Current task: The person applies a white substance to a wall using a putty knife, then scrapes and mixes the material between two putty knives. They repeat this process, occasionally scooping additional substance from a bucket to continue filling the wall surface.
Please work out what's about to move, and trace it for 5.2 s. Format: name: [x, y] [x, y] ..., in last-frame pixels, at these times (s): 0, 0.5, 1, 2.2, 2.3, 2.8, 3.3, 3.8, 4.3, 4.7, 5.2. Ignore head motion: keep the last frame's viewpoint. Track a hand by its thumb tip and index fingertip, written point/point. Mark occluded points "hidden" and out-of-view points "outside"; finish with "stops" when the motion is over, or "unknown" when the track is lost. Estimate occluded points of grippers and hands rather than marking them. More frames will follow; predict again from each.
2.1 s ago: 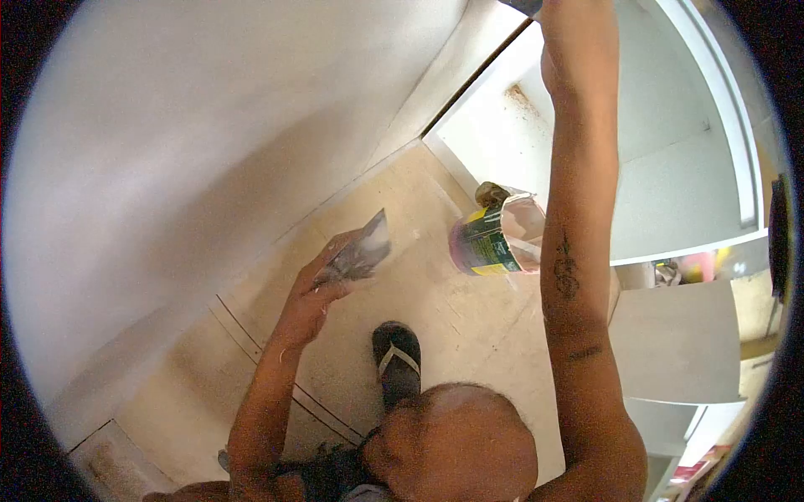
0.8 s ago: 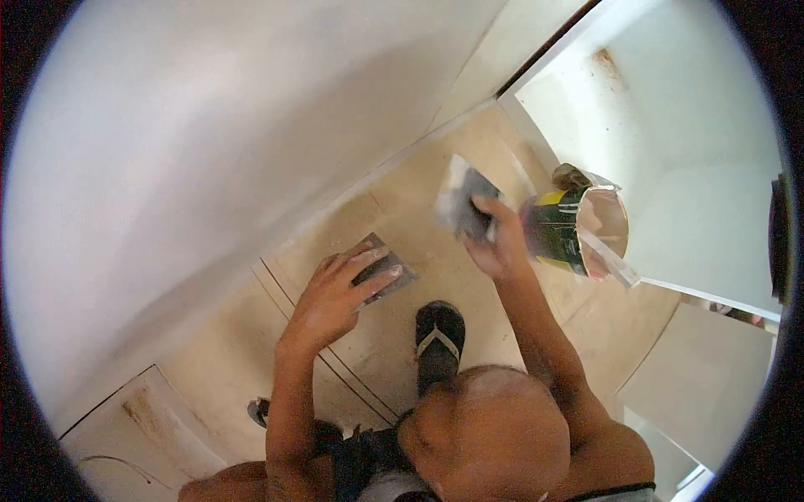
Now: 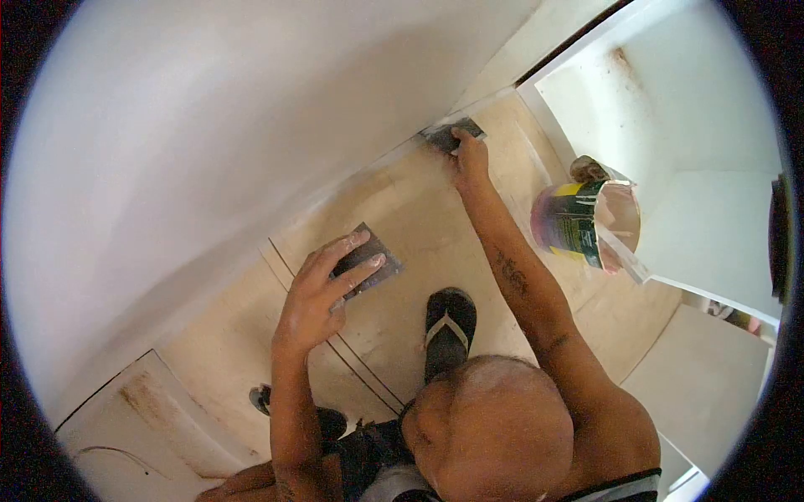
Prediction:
putty-smeared metal putty knife: [364, 262] [366, 268] [365, 251] [457, 230] [413, 233] [372, 252] [356, 258] [359, 266] [336, 227] [393, 218] [388, 201]
dark putty knife with white grip: [454, 136] [524, 57] hidden [524, 236] [525, 226] [441, 147] [446, 139] [488, 83] outside [650, 171] [533, 177]
left hand: [334, 289]/[378, 259] [333, 290]/[378, 268] [357, 289]/[367, 241] [436, 274]/[501, 247] [368, 262]/[428, 238] [340, 285]/[386, 248] [328, 288]/[368, 254] [323, 293]/[368, 266] [329, 271]/[341, 222] [344, 235]/[383, 199] [375, 226]/[377, 192]
right hand: [453, 131]/[451, 130] [519, 44]/[513, 47] unknown

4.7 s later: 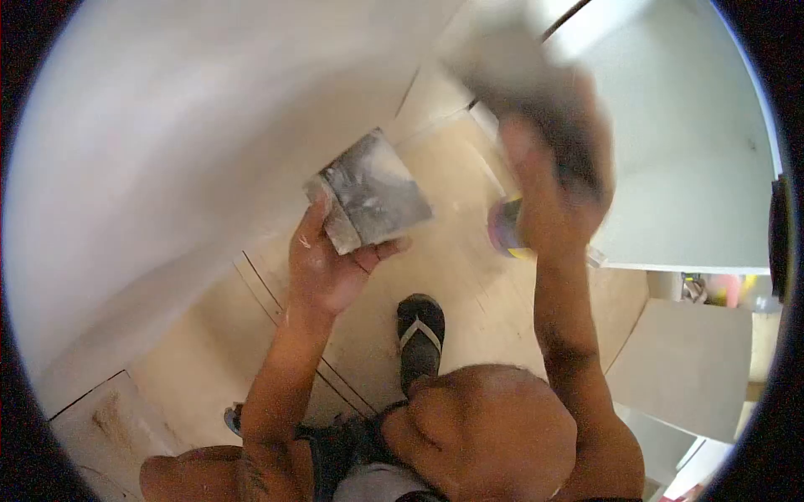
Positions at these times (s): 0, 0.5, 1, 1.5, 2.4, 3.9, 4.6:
putty-smeared metal putty knife: [369, 192] [364, 185] [354, 240] [324, 266] [325, 240] [374, 233] [338, 261]
dark putty knife with white grip: [528, 100] [483, 172] [425, 223] [392, 167] [443, 68] [481, 219] [379, 172]
left hand: [331, 204]/[361, 178] [354, 203]/[354, 181] [326, 266]/[367, 241] [322, 280]/[318, 247] [321, 277]/[321, 235] [356, 262]/[405, 246] [330, 282]/[337, 250]
right hand: [545, 93]/[531, 62] [457, 202]/[462, 173] [437, 220]/[429, 218] [394, 163]/[393, 162] [441, 58]/[438, 57] [485, 222]/[468, 210] [380, 175]/[380, 171]

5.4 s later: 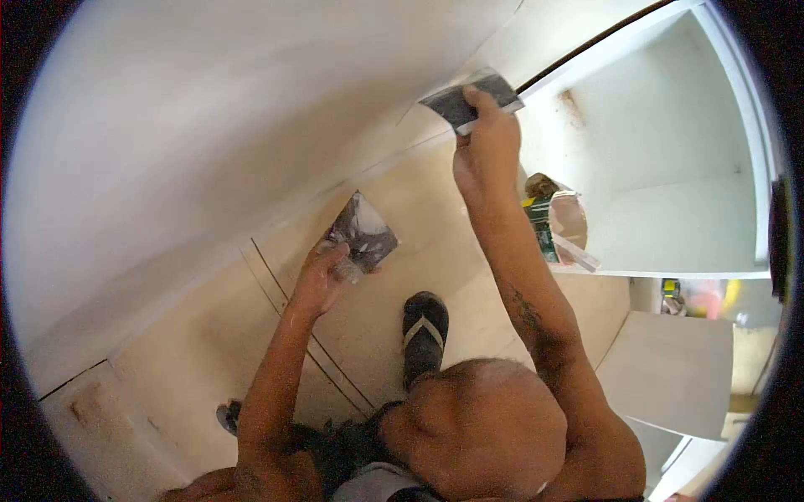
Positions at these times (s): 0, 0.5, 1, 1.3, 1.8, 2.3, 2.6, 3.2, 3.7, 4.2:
putty-smeared metal putty knife: [361, 235] [386, 214] [450, 213] [430, 187] [394, 261] [386, 264] [377, 268] [360, 249] [360, 203] [415, 212]
dark putty knife with white grip: [471, 100] [600, 9] [496, 229] [523, 188] [463, 199] [384, 180] [386, 173] [477, 82] [586, 18] [467, 218]
left hand: [340, 243]/[350, 227] [351, 197]/[374, 189] [417, 187]/[443, 176] [423, 215]/[428, 172] [369, 284]/[410, 272] [362, 290]/[402, 264] [351, 293]/[393, 268] [350, 272]/[369, 237] [323, 200]/[351, 176] [382, 218]/[385, 208]
right hand: [471, 91]/[469, 87] outside [462, 226]/[464, 193] [526, 206]/[531, 179] [474, 199]/[461, 189] [383, 187]/[385, 178] [384, 171]/[387, 165] [473, 68]/[469, 66] [593, 7]/outside [446, 219]/[453, 181]

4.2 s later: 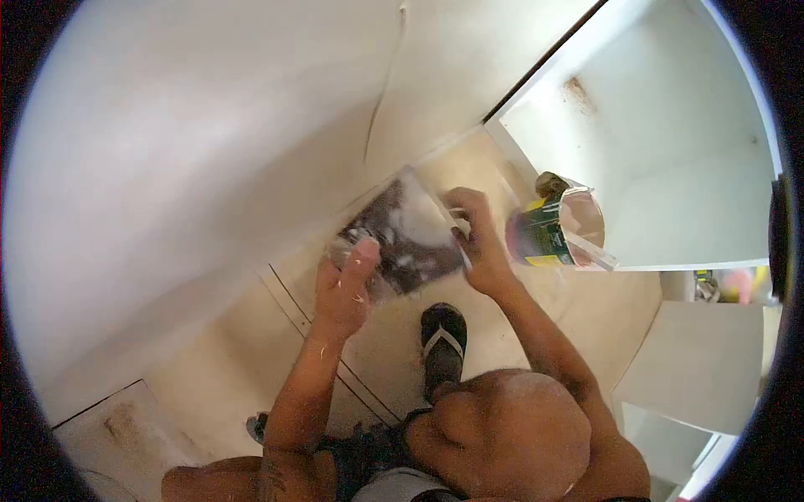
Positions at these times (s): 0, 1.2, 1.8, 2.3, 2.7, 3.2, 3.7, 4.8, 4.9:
putty-smeared metal putty knife: [400, 236] [374, 278] [369, 276] [348, 243] [357, 278] [388, 242] [345, 264] [290, 280] [296, 265]
dark putty knife with white grip: [460, 235] [391, 195] [437, 141] [471, 15] [423, 274] [468, 243] [391, 209] [419, 67] [420, 22]
left hand: [365, 246]/[372, 234] [355, 308]/[391, 281] [348, 302]/[382, 278] [336, 272]/[342, 232] [312, 271]/[347, 249] [373, 274]/[421, 262] [328, 291]/[363, 270] [301, 293]/[309, 260] [296, 283]/[300, 246]
right hand: [438, 237]/[441, 198] [390, 198]/[390, 194] [431, 138]/[433, 133] outside [390, 275]/[378, 249] [473, 246]/[457, 229] [393, 209]/[388, 208] [395, 58]/[410, 44] [396, 24]/[407, 9]

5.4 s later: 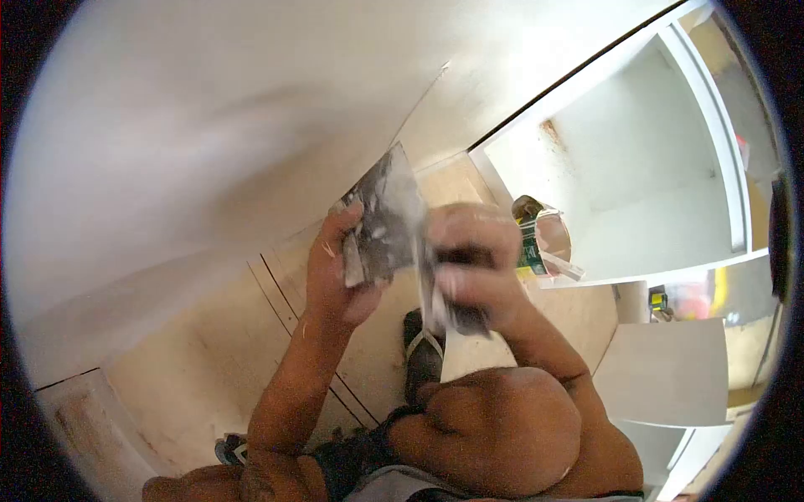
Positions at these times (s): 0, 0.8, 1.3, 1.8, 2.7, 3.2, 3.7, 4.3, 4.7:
putty-smeared metal putty knife: [382, 216] [374, 255] [333, 268] [309, 283] [313, 258] [307, 238] [400, 249] [332, 264] [316, 274]
dark putty knife with white grip: [452, 289] [448, 219] [366, 217] [367, 210] [480, 57] [359, 342] [441, 256] [372, 227] [356, 218]
left hand: [352, 200]/[376, 197] [352, 278]/[384, 258] [316, 286]/[344, 261] [299, 295]/[319, 275] [301, 278]/[309, 248] [279, 236]/[308, 218] [379, 289]/[424, 271] [311, 299]/[346, 272] [287, 301]/[333, 278]
right hand: [426, 291]/[416, 243] [460, 220]/[451, 212] [365, 217]/[361, 215] [364, 207]/[364, 205] [461, 74]/[468, 54] [343, 335]/[308, 331] [460, 255]/[436, 242] [375, 225]/[369, 224] [355, 218]/[352, 217]

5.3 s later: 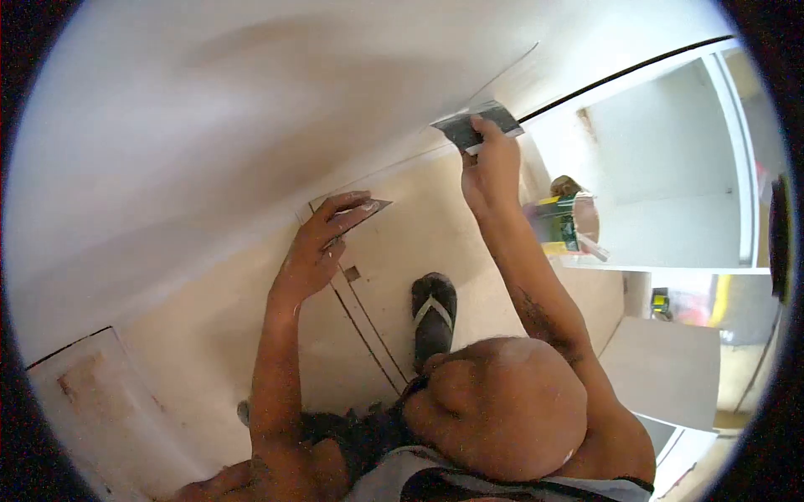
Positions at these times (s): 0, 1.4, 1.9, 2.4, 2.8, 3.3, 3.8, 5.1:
putty-smeared metal putty knife: [358, 216] [390, 205] [363, 205] [444, 234] [433, 244] [412, 229] [481, 248] [476, 199]
dark putty knife with white grip: [477, 127] [544, 71] [415, 163] [465, 204] [566, 74] [425, 174] [478, 227] [589, 241]
green-labeled bucket with stir stick: [562, 223] [562, 223] [562, 223] [562, 223] [562, 223] [562, 223] [562, 223] [547, 235]
left hand: [342, 240]/[373, 209] [358, 196]/[368, 170] [332, 192]/[334, 172] [421, 214]/[424, 206] [407, 226]/[404, 214] [392, 212]/[399, 204] [474, 227]/[461, 216] [475, 178]/[465, 182]
right hand: [477, 119]/[475, 117] [536, 78]/[546, 40] [420, 180]/[403, 163] [440, 232]/[442, 203] [558, 87]/[576, 46] [433, 182]/[428, 160] [461, 234]/[477, 209] [561, 246]/[550, 245]

